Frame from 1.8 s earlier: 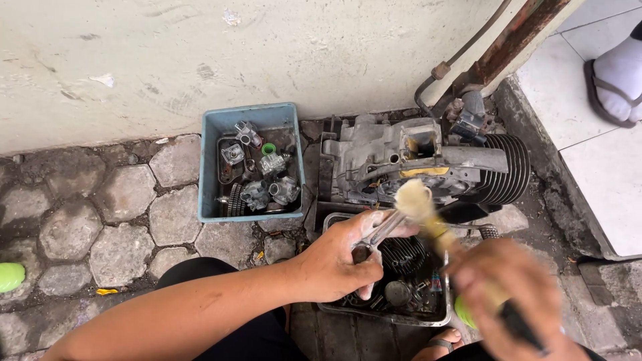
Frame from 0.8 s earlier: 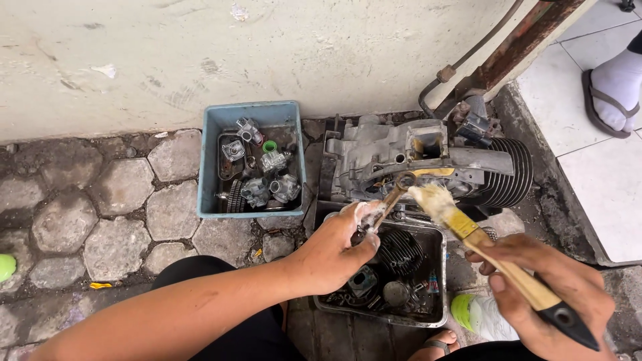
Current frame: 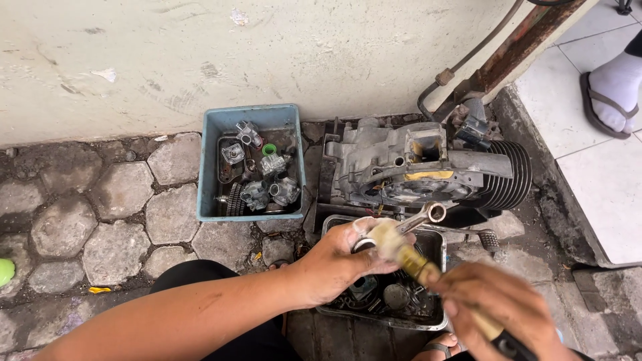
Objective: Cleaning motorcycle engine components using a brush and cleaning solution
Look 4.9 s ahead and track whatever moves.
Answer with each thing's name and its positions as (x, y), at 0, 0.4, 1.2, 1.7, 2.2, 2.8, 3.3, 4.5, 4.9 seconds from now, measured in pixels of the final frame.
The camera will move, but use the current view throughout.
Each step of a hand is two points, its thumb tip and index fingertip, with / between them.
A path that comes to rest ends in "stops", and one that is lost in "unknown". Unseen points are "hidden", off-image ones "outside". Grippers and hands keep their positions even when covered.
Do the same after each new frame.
silver metal connecting rod: (404, 229) (404, 230) (396, 224) (392, 225) (385, 230) (383, 246) (372, 259) (363, 227) (366, 227)
wooden paintbrush with black handle tip: (451, 294) (484, 276) (523, 263) (454, 290) (512, 281) (523, 272) (467, 303) (424, 300) (427, 305)
left hand: (384, 259)/(403, 232) (394, 262)/(409, 226) (377, 262)/(399, 225) (371, 269)/(378, 230) (387, 248)/(387, 242) (387, 256)/(403, 247) (371, 227)/(385, 278) (360, 200)/(397, 225) (362, 202)/(402, 219)
right hand: (449, 303)/(440, 290) (468, 291)/(464, 282) (508, 268)/(503, 251) (457, 304)/(442, 289) (511, 291)/(504, 272) (516, 281)/(509, 264) (453, 305)/(458, 299) (413, 320)/(421, 314) (421, 312)/(429, 318)

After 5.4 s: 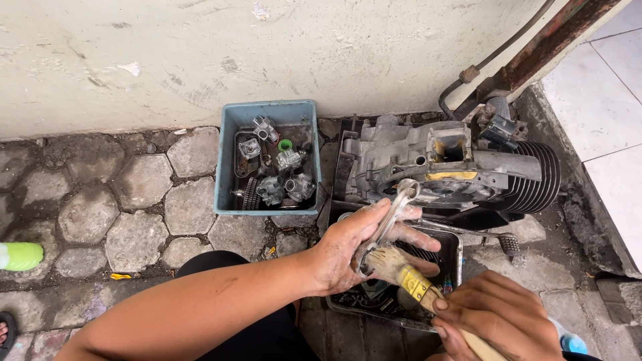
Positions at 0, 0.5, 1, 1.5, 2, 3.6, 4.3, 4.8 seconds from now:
silver metal connecting rod: (386, 225) (387, 231) (388, 232) (399, 219) (400, 227) (403, 227) (392, 209) (382, 195)
wooden paintbrush with black handle tip: (441, 309) (484, 289) (452, 313) (502, 269) (459, 291) (488, 276) (410, 238) (396, 230)
left hand: (385, 202)/(423, 219) (392, 209)/(429, 229) (392, 215)/(426, 224) (390, 218)/(420, 229) (383, 216)/(403, 263) (411, 237)/(420, 251) (418, 224)/(419, 218) (395, 220)/(417, 214)
right hand: (426, 332)/(437, 320) (467, 301)/(474, 301) (448, 324)/(454, 319) (479, 286)/(483, 281) (442, 300)/(453, 293) (463, 284)/(461, 263) unknown

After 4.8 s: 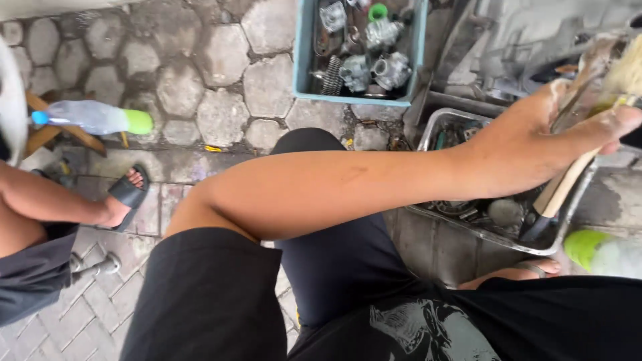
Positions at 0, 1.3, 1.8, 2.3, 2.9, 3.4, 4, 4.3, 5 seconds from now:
silver metal connecting rod: (574, 92) (563, 118) (610, 111) (585, 170) (588, 146) (572, 140) (554, 160) (572, 168) (570, 160)
wooden paintbrush with black handle tip: (582, 150) (570, 175) (620, 189) outside outside (625, 256) outside outside outside
left hand: (618, 135)/(615, 130) (607, 145)/(612, 148) outside (609, 134)/(628, 190) (591, 95)/(637, 152) (571, 122)/(611, 144) (520, 198)/(568, 183) (563, 186)/(548, 182) (592, 156)/(587, 180)
right hand: (558, 125)/(552, 108) outside (558, 266)/(606, 216) outside outside/(635, 278) outside/(618, 266) outside outside outside

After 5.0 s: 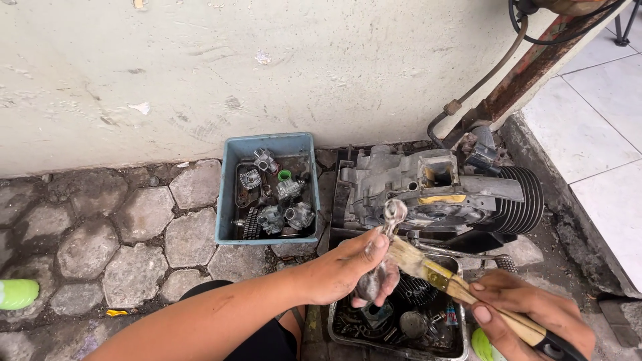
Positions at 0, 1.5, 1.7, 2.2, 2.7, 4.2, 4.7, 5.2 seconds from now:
silver metal connecting rod: (382, 249) (386, 250) (386, 249) (382, 237) (384, 242) (372, 230) (371, 232) (392, 250)
wooden paintbrush with black handle tip: (480, 299) (445, 314) (429, 325) (423, 323) (436, 316) (461, 304) (449, 309) (484, 300)
left hand: (385, 244)/(399, 259) (384, 226)/(422, 256) (384, 226)/(421, 253) (383, 222)/(405, 244) (379, 224)/(404, 254) (380, 226)/(395, 240) (375, 217)/(413, 235) (394, 261)/(400, 270)
right hand: (474, 302)/(479, 295) (449, 327)/(456, 336) (432, 345)/(437, 333) (418, 339)/(422, 331) (429, 327)/(436, 330) (462, 317)/(465, 306) (450, 329)/(459, 333) (486, 308)/(486, 292)

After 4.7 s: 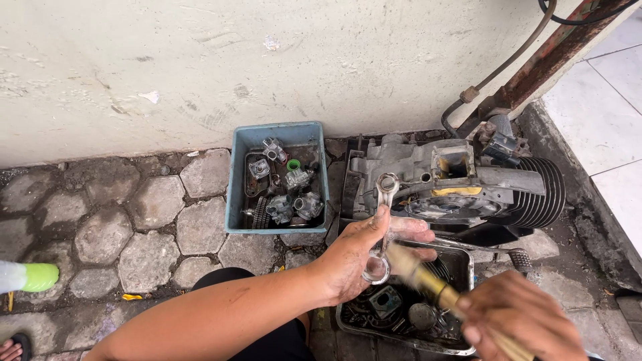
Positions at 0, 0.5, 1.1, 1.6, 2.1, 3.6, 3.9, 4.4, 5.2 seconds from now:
silver metal connecting rod: (382, 226) (404, 244) (405, 243) (411, 241) (410, 234) (407, 235) (410, 235) (412, 240) (407, 238)
wooden paintbrush with black handle tip: (463, 307) (501, 298) (511, 299) (522, 283) (521, 275) (459, 304) (460, 301) (472, 313) (533, 283)
left hand: (388, 211)/(427, 230) (406, 255)/(412, 265) (406, 278)/(411, 276) (400, 247)/(414, 258) (401, 245)/(407, 257) (387, 220)/(420, 245) (386, 229)/(421, 233) (389, 228)/(417, 222) (414, 245)/(411, 246)
right hand: (464, 327)/(473, 331) (503, 307)/(503, 290) (507, 307)/(508, 302) (520, 298)/(524, 300) (509, 282)/(517, 277) (452, 327)/(457, 330) (452, 317)/(454, 317) (457, 318)/(461, 315) (526, 280)/(531, 275)

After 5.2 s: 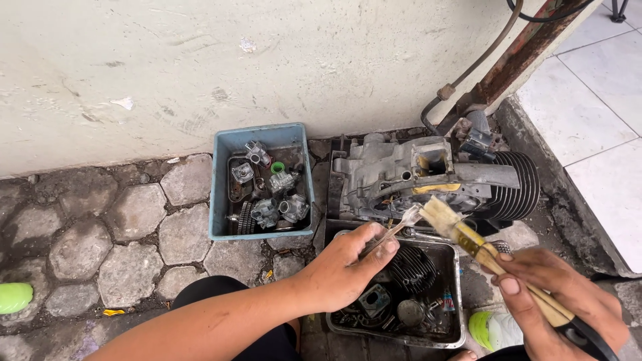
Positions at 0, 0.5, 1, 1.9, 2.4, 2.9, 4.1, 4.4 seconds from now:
silver metal connecting rod: (387, 237) (381, 255) (388, 237) (386, 252) (385, 249) (388, 253) (376, 286) (397, 278)
wooden paintbrush with black handle tip: (510, 276) (511, 281) (468, 297) (512, 297) (516, 283) (467, 290) (467, 308) (471, 320)
left hand: (393, 244)/(393, 244) (387, 243)/(394, 271) (396, 260)/(404, 255) (381, 262)/(397, 278) (373, 256)/(395, 243) (399, 258)/(400, 273) (369, 288)/(362, 282) (394, 284)/(388, 274)
right hand: (503, 272)/(507, 268) (507, 291)/(513, 280) (459, 311)/(453, 290) (523, 300)/(518, 292) (506, 277)/(510, 278) (477, 305)/(475, 302) (463, 321)/(450, 306) (465, 333)/(463, 329)

